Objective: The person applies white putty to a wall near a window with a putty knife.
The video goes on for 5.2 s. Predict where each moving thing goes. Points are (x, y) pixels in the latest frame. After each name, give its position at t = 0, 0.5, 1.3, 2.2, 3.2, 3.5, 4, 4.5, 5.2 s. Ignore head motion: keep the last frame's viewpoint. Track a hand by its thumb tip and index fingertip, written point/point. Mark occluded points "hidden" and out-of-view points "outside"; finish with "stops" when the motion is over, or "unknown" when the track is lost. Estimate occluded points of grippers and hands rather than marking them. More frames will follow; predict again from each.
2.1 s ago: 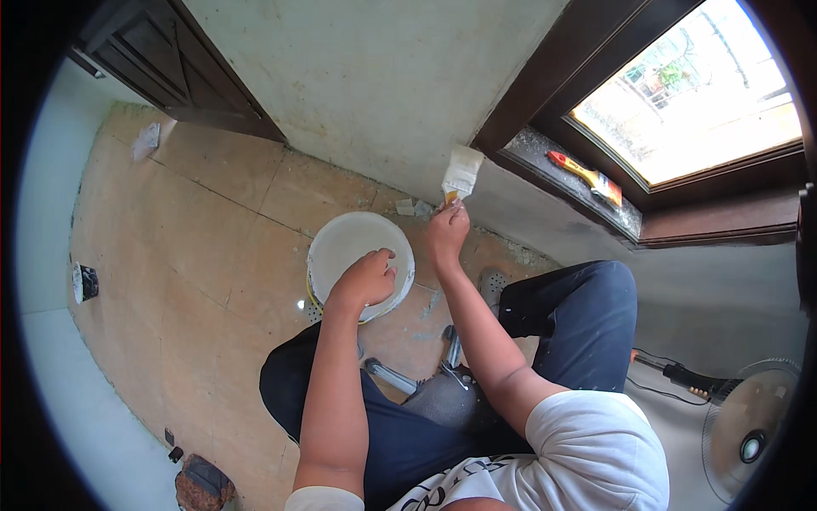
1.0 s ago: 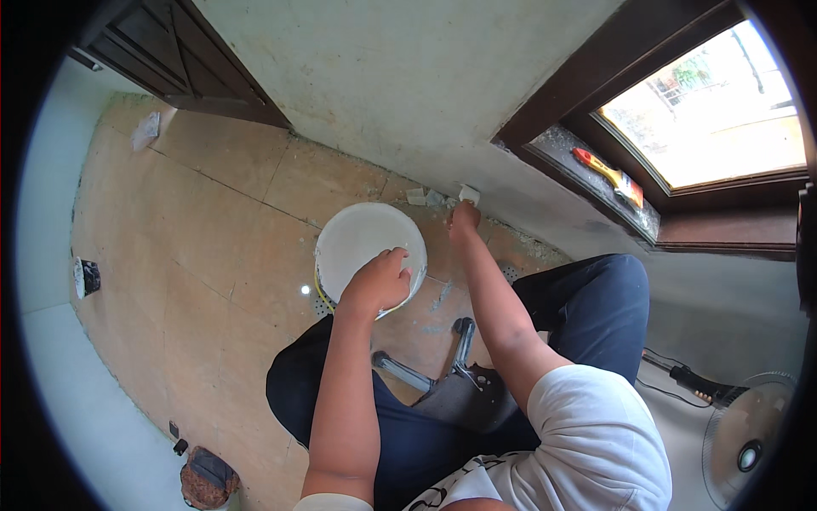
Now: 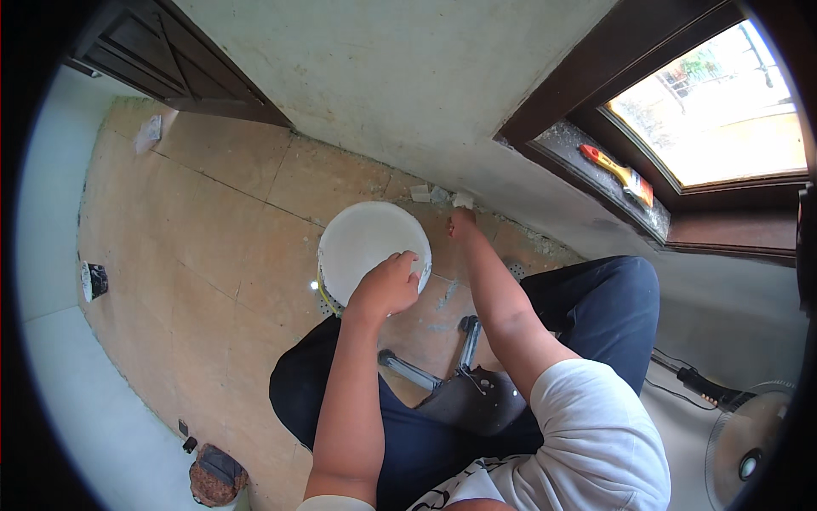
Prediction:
paintbrush with white-coated bristles: (462, 204) (486, 194) (452, 204) (457, 208) (469, 198) (455, 213) (475, 194) (465, 188) (471, 241)
left hand: (412, 275)/(409, 260) (407, 278)/(404, 263) (401, 282)/(396, 267) (404, 278)/(399, 263) (401, 283)/(395, 269) (404, 281)/(399, 269) (408, 277)/(402, 263) (409, 278)/(403, 263) (382, 274)/(378, 258)
right hand: (456, 202)/(450, 212) (476, 205)/(463, 205) (453, 201)/(443, 210) (456, 207)/(444, 216) (466, 201)/(455, 207) (449, 214)/(445, 219) (468, 204)/(460, 213) (461, 195)/(457, 194) (465, 244)/(460, 255)

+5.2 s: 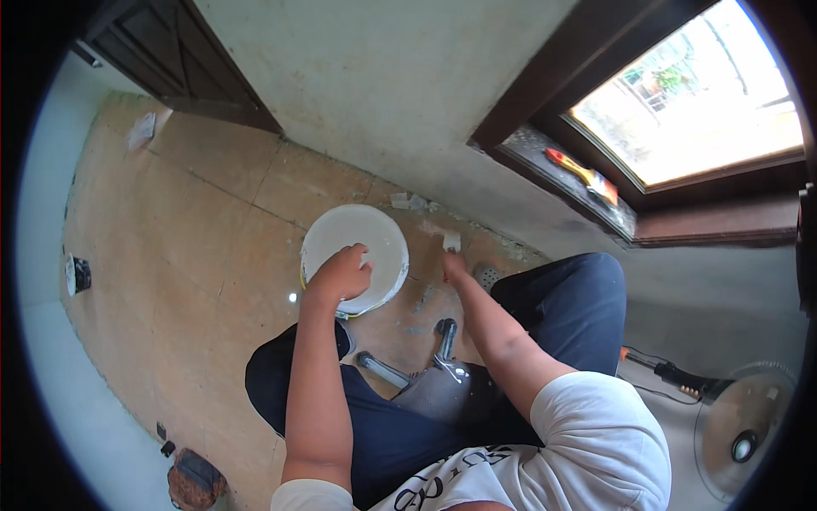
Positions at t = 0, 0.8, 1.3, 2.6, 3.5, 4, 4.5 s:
paintbrush with white-coated bristles: (452, 245) (385, 260) (370, 251) hidden (358, 245) (395, 231) (397, 228)
left hand: (367, 265)/(363, 252) (312, 266)/(305, 253) (296, 281)/(292, 276) (306, 278)/(300, 262) unknown
right hand: (446, 248)/(441, 259) (383, 264)/(381, 268) (371, 246)/(376, 251) (352, 264)/(351, 267) (362, 241)/(364, 245) (403, 228)/(394, 228) (403, 226)/(404, 223)

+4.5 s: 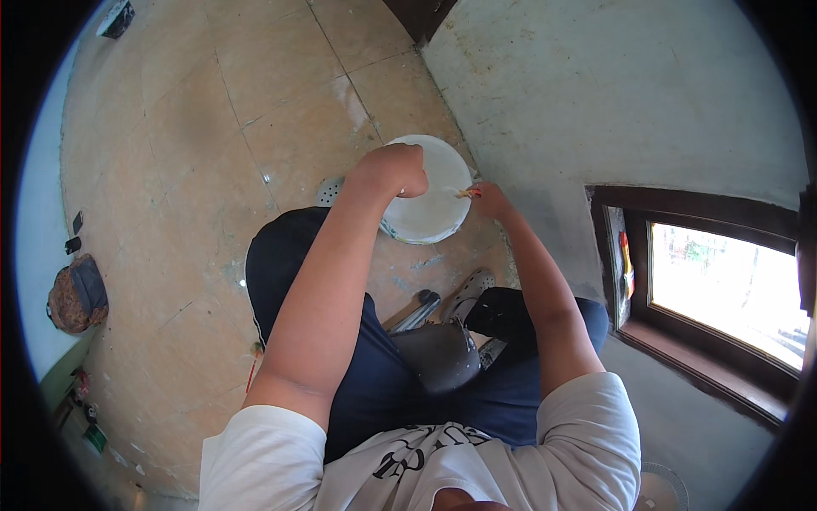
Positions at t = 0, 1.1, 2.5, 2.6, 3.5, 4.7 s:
paintbrush with white-coated bristles: (461, 193) (473, 157) (464, 141) (459, 138) (466, 114) (533, 166)
white bucket with yellow handle: (420, 188) (420, 188) (404, 184) (391, 179) (368, 174) (368, 174)
right hand: (468, 195)/(468, 194) (459, 203)/(448, 206) (439, 206)/(430, 215) (427, 204)/(419, 214) (533, 212)/(530, 237) (505, 206)/(519, 229)

